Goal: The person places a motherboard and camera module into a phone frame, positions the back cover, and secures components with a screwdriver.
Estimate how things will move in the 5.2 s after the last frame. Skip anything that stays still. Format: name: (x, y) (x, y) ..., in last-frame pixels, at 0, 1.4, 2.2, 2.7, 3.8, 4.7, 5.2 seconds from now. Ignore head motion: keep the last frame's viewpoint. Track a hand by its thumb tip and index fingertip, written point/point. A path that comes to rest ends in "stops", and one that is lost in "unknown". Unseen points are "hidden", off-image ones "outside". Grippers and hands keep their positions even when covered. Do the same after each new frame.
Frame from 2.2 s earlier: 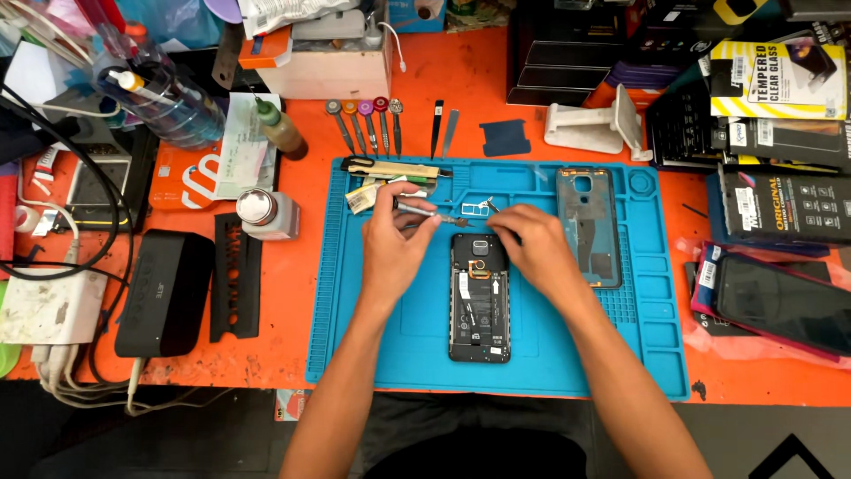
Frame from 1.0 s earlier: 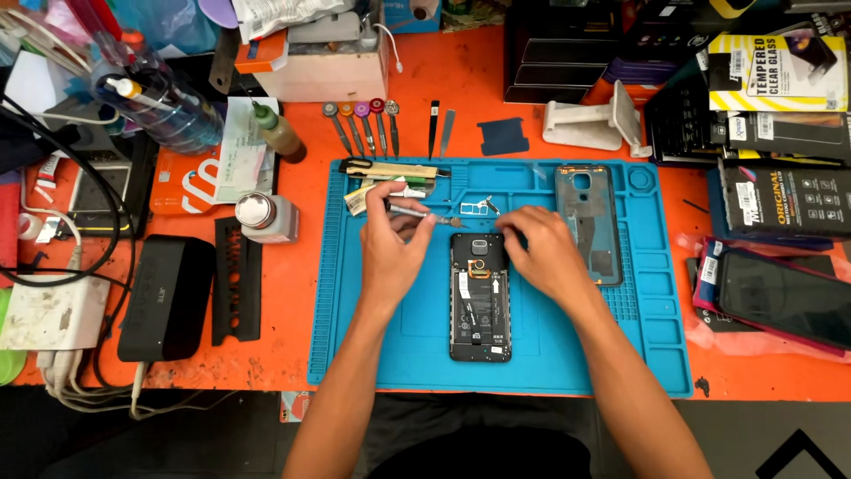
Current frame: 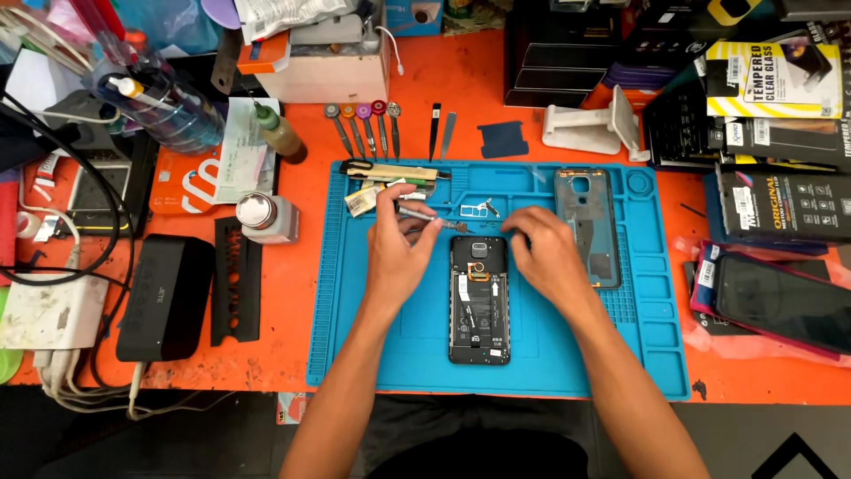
left hand: (433, 223)/(413, 188) (438, 219)/(411, 187) (438, 225)/(411, 198) (442, 227)/(416, 199) (447, 235)/(435, 207) stops
right hand: (521, 231)/(499, 229) (498, 235)/(493, 222) (488, 237)/(482, 234) (486, 238)/(483, 235) (483, 239)/(483, 238) (480, 253)/(476, 254) (478, 254)/(476, 253)

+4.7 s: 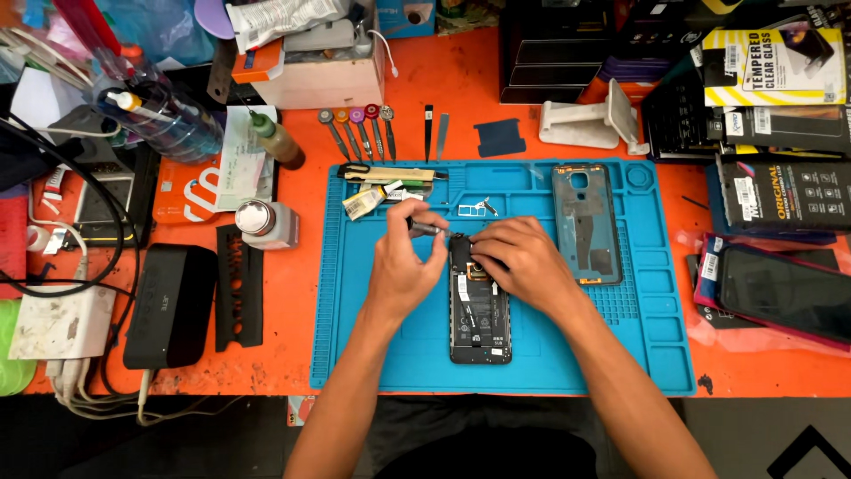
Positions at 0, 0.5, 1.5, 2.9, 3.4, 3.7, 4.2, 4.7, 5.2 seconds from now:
silver precision screwdriver: (429, 229) (428, 230) (422, 220) (430, 224) (420, 221) (418, 221) (417, 222) (440, 225) (444, 217)
left hand: (439, 238)/(427, 208) (436, 236)/(425, 209) (431, 222)/(407, 191) (438, 228)/(418, 199) (431, 225)/(405, 198) (428, 225)/(404, 198) (427, 224)/(400, 199) (447, 227)/(436, 199) (451, 224)/(446, 193)

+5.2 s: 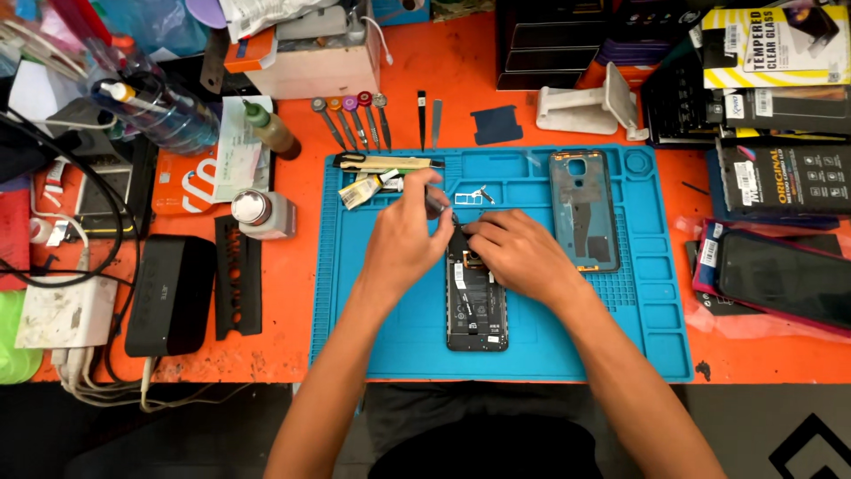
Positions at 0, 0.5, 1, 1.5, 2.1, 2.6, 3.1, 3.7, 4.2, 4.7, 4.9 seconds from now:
silver precision screwdriver: (437, 205) (430, 207) (456, 219) hidden hidden hidden hidden hidden hidden hidden hidden
left hand: (444, 212)/(439, 180) (437, 211)/(426, 181) (465, 219)/(465, 201) (461, 218)/(474, 197) (463, 215)/(485, 195) (465, 209)/(469, 199) (461, 207)/(458, 202) (459, 213)/(472, 184) (460, 213)/(471, 201) (463, 219)/(470, 205) (458, 219)/(462, 200)

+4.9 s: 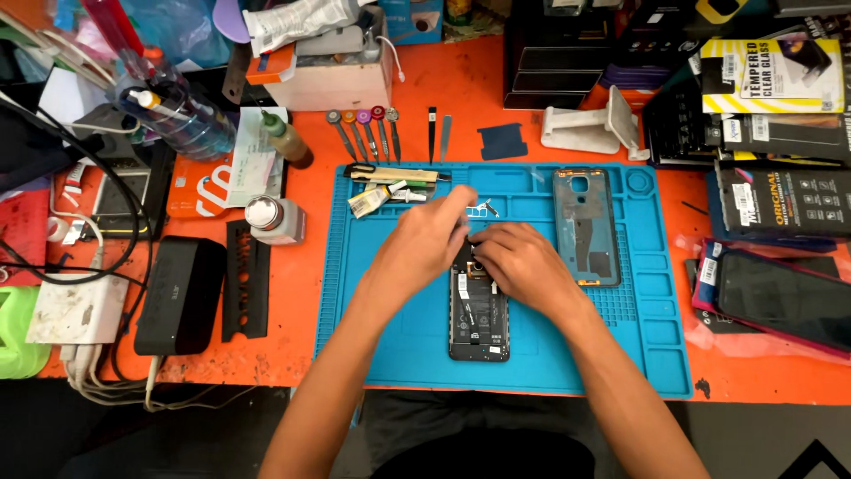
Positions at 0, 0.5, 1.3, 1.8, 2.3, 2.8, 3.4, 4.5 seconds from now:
silver precision screwdriver: hidden (421, 216) (426, 221) (431, 220) (437, 219) (443, 219) hidden hidden
left hand: (465, 230)/(470, 211) (433, 219)/(409, 194) (441, 225)/(414, 203) (445, 224)/(426, 192) (443, 223)/(440, 196) (448, 224)/(447, 195) (461, 232)/(477, 202) (461, 227)/(471, 213)
right hand: (478, 256)/(481, 257) (486, 245)/(477, 243) (486, 246)/(481, 243) (479, 251)/(472, 241) (473, 258)/(470, 251) stops

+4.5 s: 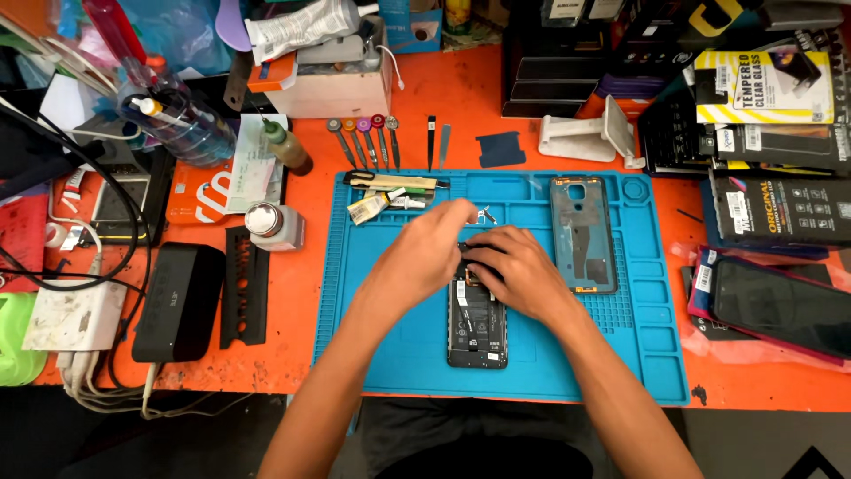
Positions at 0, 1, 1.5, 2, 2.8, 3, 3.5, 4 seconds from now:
silver precision screwdriver: hidden hidden (430, 227) (408, 236) (450, 217) (445, 216) (407, 233) (398, 239)
left hand: (460, 235)/(471, 221) (466, 235)/(455, 222) (435, 235)/(432, 206) (424, 236)/(399, 212) (462, 219)/(447, 197) (456, 218)/(441, 195) (422, 229)/(391, 209) (409, 236)/(382, 219)
right hand: (473, 266)/(469, 259) (471, 267)/(468, 260) (472, 266)/(467, 259) (487, 256)/(476, 244) (507, 248)/(504, 239) (509, 248)/(503, 237) (489, 254)/(485, 240) (486, 266)/(481, 246)

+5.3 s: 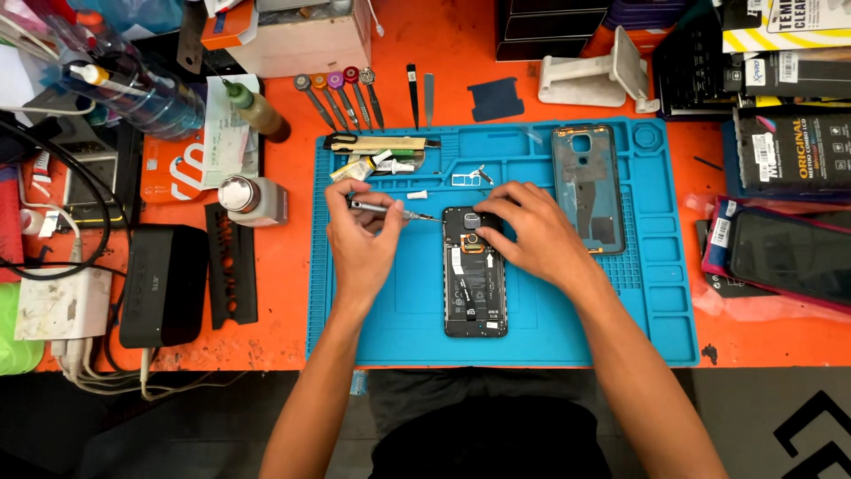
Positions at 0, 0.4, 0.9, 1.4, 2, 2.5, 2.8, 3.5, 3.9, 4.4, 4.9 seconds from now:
silver precision screwdriver: (387, 210) (390, 210) (391, 209) (406, 209) hidden hidden hidden (417, 200) (419, 203) (442, 194) (390, 176)
left hand: (397, 204)/(366, 188) (398, 204)/(369, 189) (399, 203)/(370, 188) (420, 206)/(402, 182) (449, 208)/(448, 194) (446, 196)/(442, 192) (445, 207)/(454, 194) (433, 201)/(412, 184) (433, 204)/(414, 185) (457, 195)/(442, 173) (405, 176)/(373, 144)
right hand: (482, 231)/(478, 211) (483, 232)/(478, 211) (483, 232)/(478, 212) (483, 232)/(479, 212) (484, 233)/(477, 212) (485, 232)/(479, 211) (482, 232)/(477, 211) (483, 233)/(478, 212) (485, 229)/(478, 211) (500, 231)/(491, 204) (505, 226)/(497, 197)

